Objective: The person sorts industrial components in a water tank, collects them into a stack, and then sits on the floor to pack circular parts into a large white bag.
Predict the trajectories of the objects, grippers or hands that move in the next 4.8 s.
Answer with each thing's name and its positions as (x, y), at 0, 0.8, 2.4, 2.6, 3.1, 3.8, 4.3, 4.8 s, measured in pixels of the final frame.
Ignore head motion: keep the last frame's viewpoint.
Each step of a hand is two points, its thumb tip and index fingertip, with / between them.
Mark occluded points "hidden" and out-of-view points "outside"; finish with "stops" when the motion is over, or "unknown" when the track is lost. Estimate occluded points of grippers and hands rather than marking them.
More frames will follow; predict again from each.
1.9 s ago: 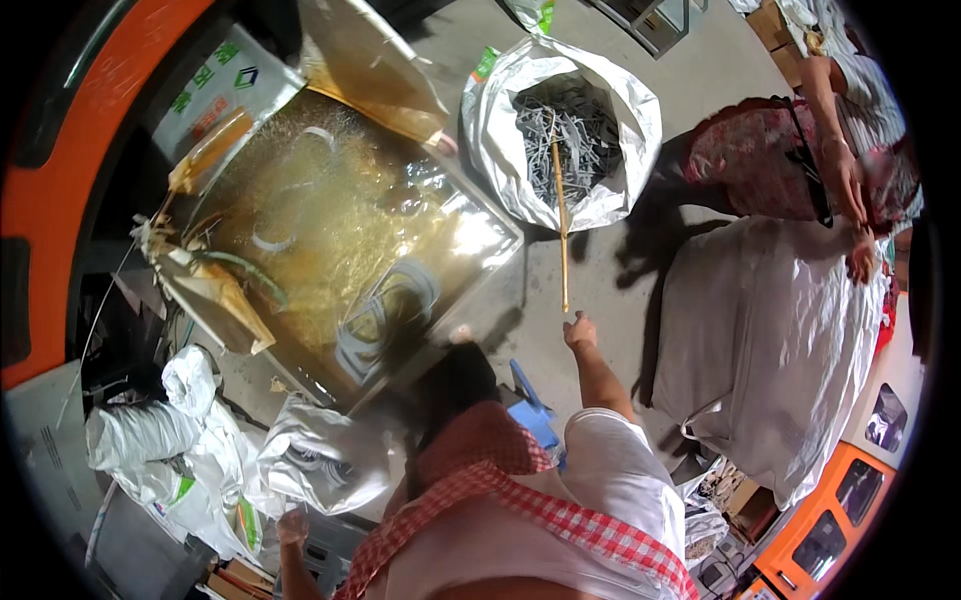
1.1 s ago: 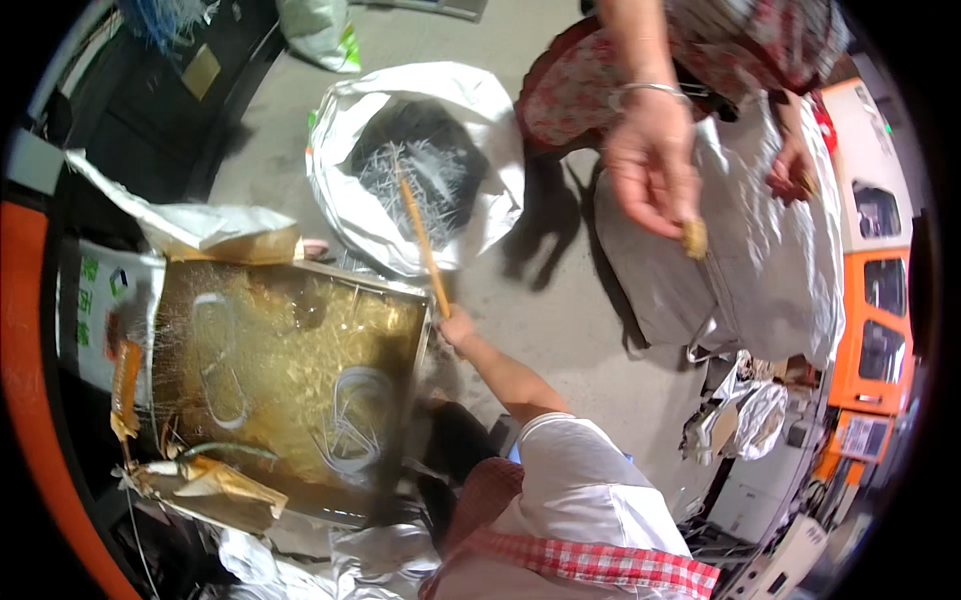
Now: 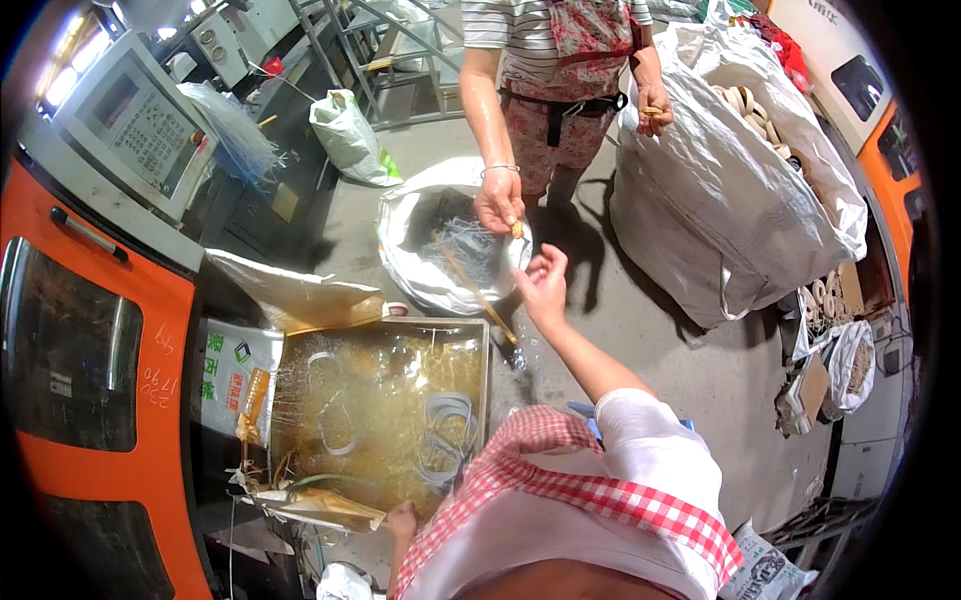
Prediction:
small yellow-brown snack in its shell: (517, 229) (412, 404) (370, 415) (370, 421) (369, 413) hidden hidden hidden
left hand: (409, 501)/(415, 510) (413, 419)/(413, 412) (373, 434)/(352, 413) (377, 440)/(360, 415) (363, 431)/(350, 412) (351, 440)/(352, 442) (338, 425)/(338, 427) (350, 417)/(354, 419)
right hand: (515, 271)/(544, 251) (420, 412)/(410, 399) (357, 442)/(350, 440) (361, 453)/(355, 450) (358, 444)/(346, 438) (363, 444)/(350, 431) (348, 430)/(339, 420) (356, 418)/(349, 411)

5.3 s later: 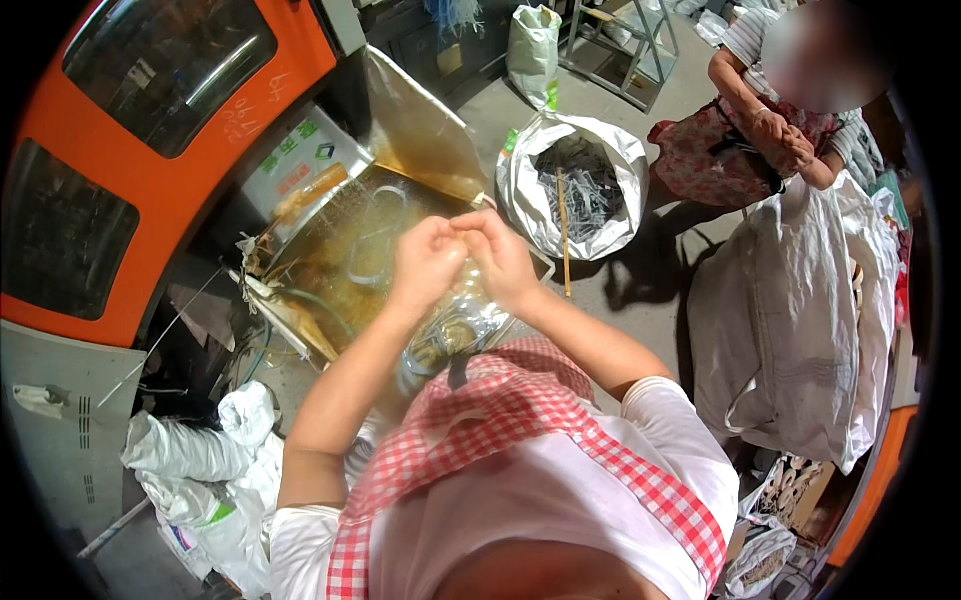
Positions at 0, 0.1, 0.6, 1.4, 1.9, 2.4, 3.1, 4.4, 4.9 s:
small yellow-brown snack in its shell: hidden hidden (513, 171) hidden hidden hidden (497, 216) (512, 213) (539, 234)
left hand: (459, 241)/(461, 240) (462, 235)/(464, 236) (511, 169)/(509, 183) (482, 188)/(485, 202) (481, 231)/(490, 225) (498, 234)/(501, 230) (506, 218)/(498, 225) (497, 206)/(510, 219) (508, 240)/(519, 240)
right hand: (467, 234)/(459, 226) (472, 231)/(464, 222) (529, 167)/(512, 165) (495, 195)/(483, 187) (493, 224)/(483, 220) (500, 231)/(493, 222) (509, 216)/(497, 211) (525, 203)/(505, 202) (556, 207)/(522, 210)

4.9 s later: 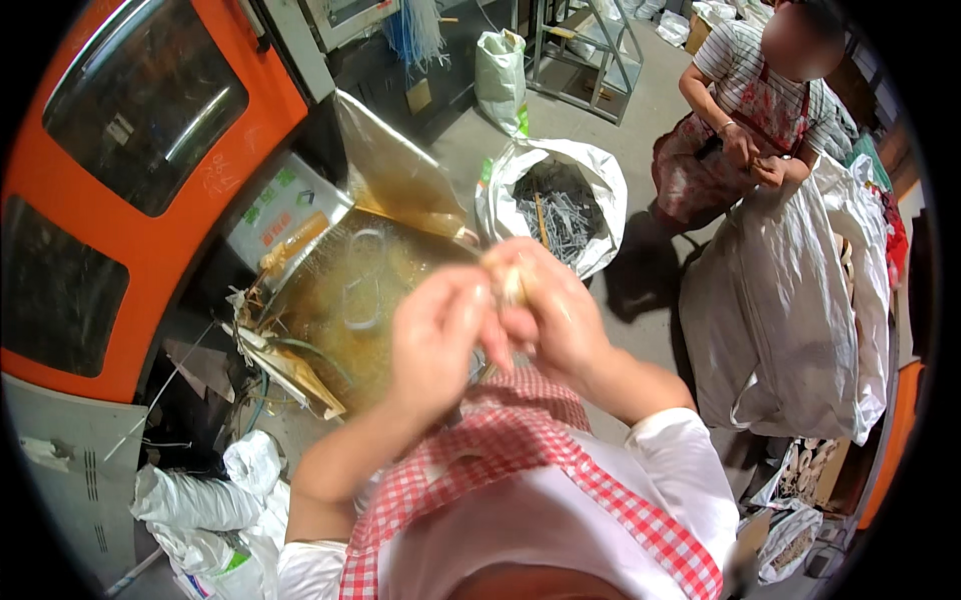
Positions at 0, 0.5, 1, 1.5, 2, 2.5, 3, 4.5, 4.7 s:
small yellow-brown snack in its shell: (510, 285) (514, 274) (517, 266) (520, 258) (513, 264) (505, 283) (510, 283) hidden (512, 282)
left hand: (480, 295)/(492, 292) (501, 590)/(541, 568) (559, 548)/(596, 518) (502, 258)/(506, 264) (484, 266)/(496, 272) (496, 274)/(503, 292) (496, 280)/(506, 305) (563, 445)/(549, 424) (492, 278)/(509, 295)
right hand: (524, 258)/(491, 263) (688, 560)/(614, 592) (722, 552)/(659, 573) (533, 258)/(523, 255) (529, 257)/(518, 262) (514, 269)/(503, 277) (529, 269)/(510, 281) (663, 467)/(612, 436) (530, 272)/(513, 269)

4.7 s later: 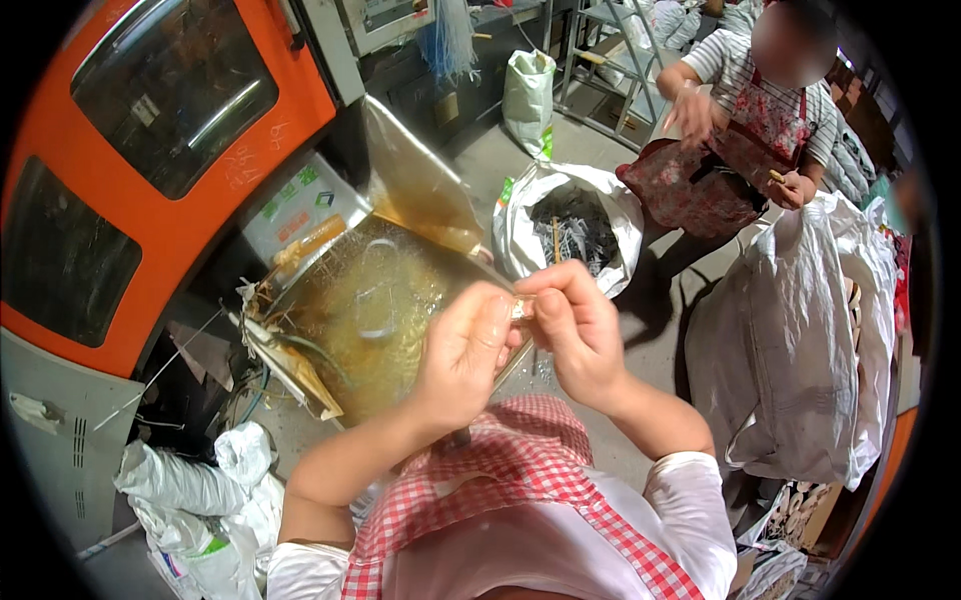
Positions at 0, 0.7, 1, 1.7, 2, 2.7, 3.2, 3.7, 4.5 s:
small yellow-brown snack in its shell: (521, 307) (502, 302) (497, 310) (511, 298) (512, 300) hidden hidden hidden hidden
left hand: (503, 302)/(517, 320) (490, 298)/(496, 305) (487, 302)/(489, 306) (498, 300)/(501, 304) (495, 304)/(503, 300) (509, 317)/(511, 307) (513, 319)/(510, 315) (511, 306)/(511, 308) (522, 305)/(524, 302)
right hand: (540, 299)/(524, 295) (509, 316)/(510, 291) (499, 320)/(500, 295) (523, 296)/(504, 290) (520, 300)/(513, 285) (516, 310)/(509, 303) (515, 313)/(505, 308) (527, 295)/(516, 291) (524, 296)/(521, 291)

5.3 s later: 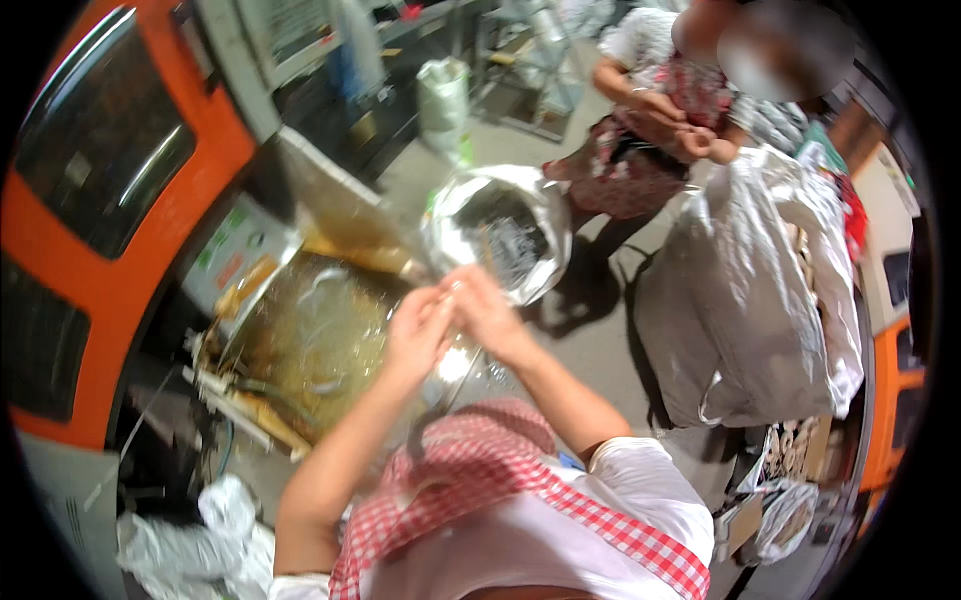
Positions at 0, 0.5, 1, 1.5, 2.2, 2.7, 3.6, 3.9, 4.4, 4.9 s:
left hand: (446, 304)/(444, 300) (440, 301)/(437, 303) (429, 323)/(424, 317) (430, 328)/(422, 321) (439, 313)/(440, 317) (451, 322)/(449, 317) (451, 323)/(446, 310) (456, 309)/(454, 303) (454, 314)/(453, 307) (448, 317)/(448, 311)
right hand: (452, 285)/(444, 287) (454, 296)/(448, 295) (436, 315)/(435, 308) (440, 315)/(440, 314) (449, 304)/(450, 299) (461, 314)/(458, 306) (462, 302)/(458, 298) (470, 295)/(464, 293) (465, 303)/(462, 295) (462, 308)/(460, 302)

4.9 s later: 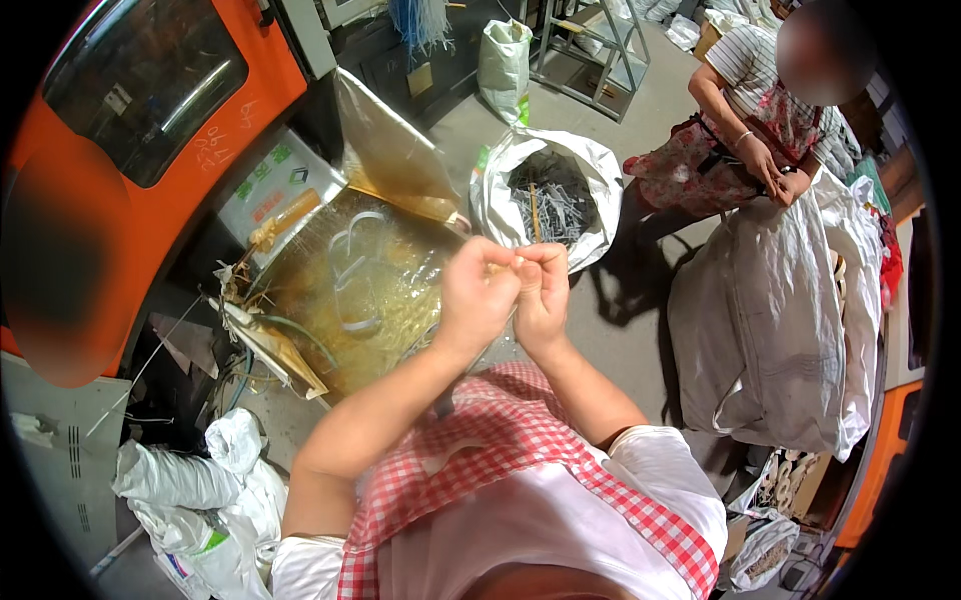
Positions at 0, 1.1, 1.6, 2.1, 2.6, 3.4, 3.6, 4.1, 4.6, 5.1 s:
long wooden stick: (536, 226) (536, 226) (536, 226) (536, 226) (536, 226) (536, 226) (536, 226) (535, 204) (524, 193) (552, 252)
small yellow-brown snack in its shell: (518, 262) (412, 322) (444, 325) (442, 327) (437, 306) (431, 277) (428, 260) (437, 258) (416, 290) hidden
left hand: (507, 269)/(508, 263) (418, 302)/(420, 294) (448, 303)/(453, 298) (447, 303)/(453, 297) (435, 293)/(444, 285) (406, 254)/(445, 247) (397, 240)/(438, 233) (426, 239)/(440, 237) (407, 273)/(417, 274) (421, 356)/(430, 361)
right hand: (525, 262)/(522, 256) (636, 344)/(615, 369) (623, 395)/(598, 431) (650, 362)/(647, 386) (575, 287)/(546, 282) (522, 256)/(522, 243) (542, 291)/(541, 287) (538, 323)/(550, 320) (525, 299)/(543, 293) (601, 387)/(604, 399)

